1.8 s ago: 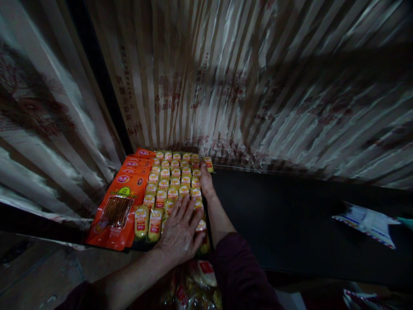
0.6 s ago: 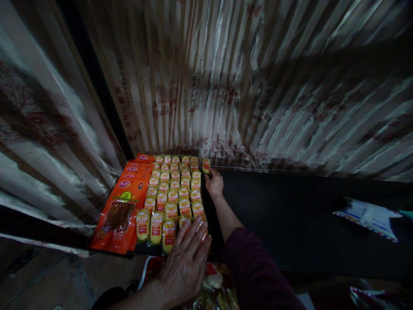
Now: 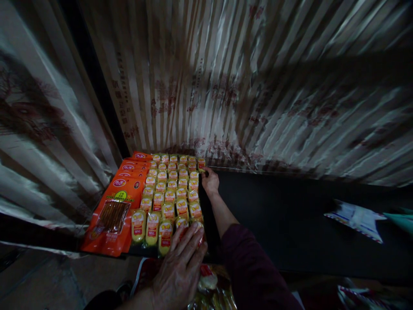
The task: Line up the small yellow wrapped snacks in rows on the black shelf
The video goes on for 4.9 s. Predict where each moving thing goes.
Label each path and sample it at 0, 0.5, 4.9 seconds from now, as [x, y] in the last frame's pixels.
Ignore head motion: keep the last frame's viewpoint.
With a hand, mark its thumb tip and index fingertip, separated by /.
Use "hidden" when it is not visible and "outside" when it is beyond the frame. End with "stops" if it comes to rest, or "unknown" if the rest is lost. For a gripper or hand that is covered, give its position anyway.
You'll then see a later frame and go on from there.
left hand: [193, 262]/[208, 244] [192, 263]/[207, 244] [166, 288]/[164, 280]

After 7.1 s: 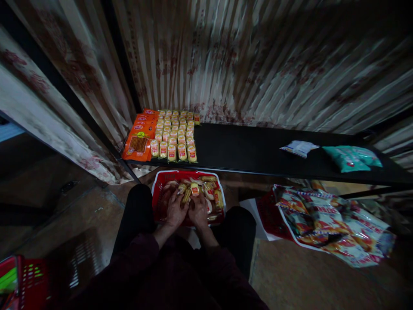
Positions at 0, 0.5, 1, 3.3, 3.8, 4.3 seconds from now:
bunch of yellow wrapped snacks: [189, 193] [189, 193] [190, 195] [191, 195] [195, 194] [200, 189]
left hand: [185, 203]/[184, 194] [182, 200]/[183, 191] [186, 198]/[185, 192] [187, 199]/[187, 198] [190, 188]/[187, 185] [199, 179]/[196, 176]

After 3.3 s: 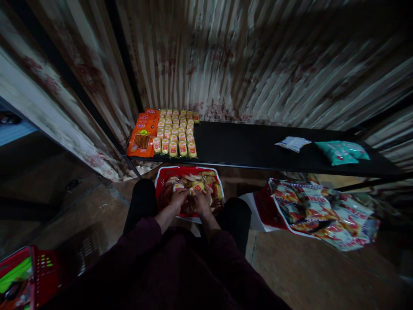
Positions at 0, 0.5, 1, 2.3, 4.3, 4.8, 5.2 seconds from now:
bunch of yellow wrapped snacks: [192, 189] [195, 186] [200, 181] [205, 176] [201, 176] stops
left hand: [188, 192]/[188, 191] [191, 181]/[188, 179] [199, 172]/[196, 170] [202, 176]/[203, 172] unknown

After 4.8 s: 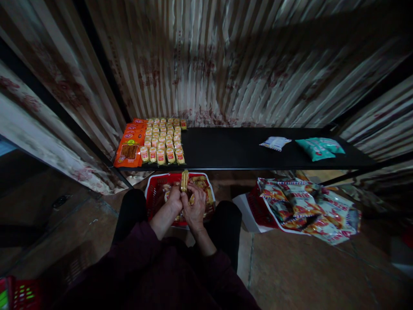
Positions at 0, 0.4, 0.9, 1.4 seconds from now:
bunch of yellow wrapped snacks: [185, 183] [187, 182] [190, 182] [193, 180]
right hand: [185, 193]/[186, 187] [190, 191]/[190, 188] [197, 193]/[192, 186] [192, 186]/[196, 181]

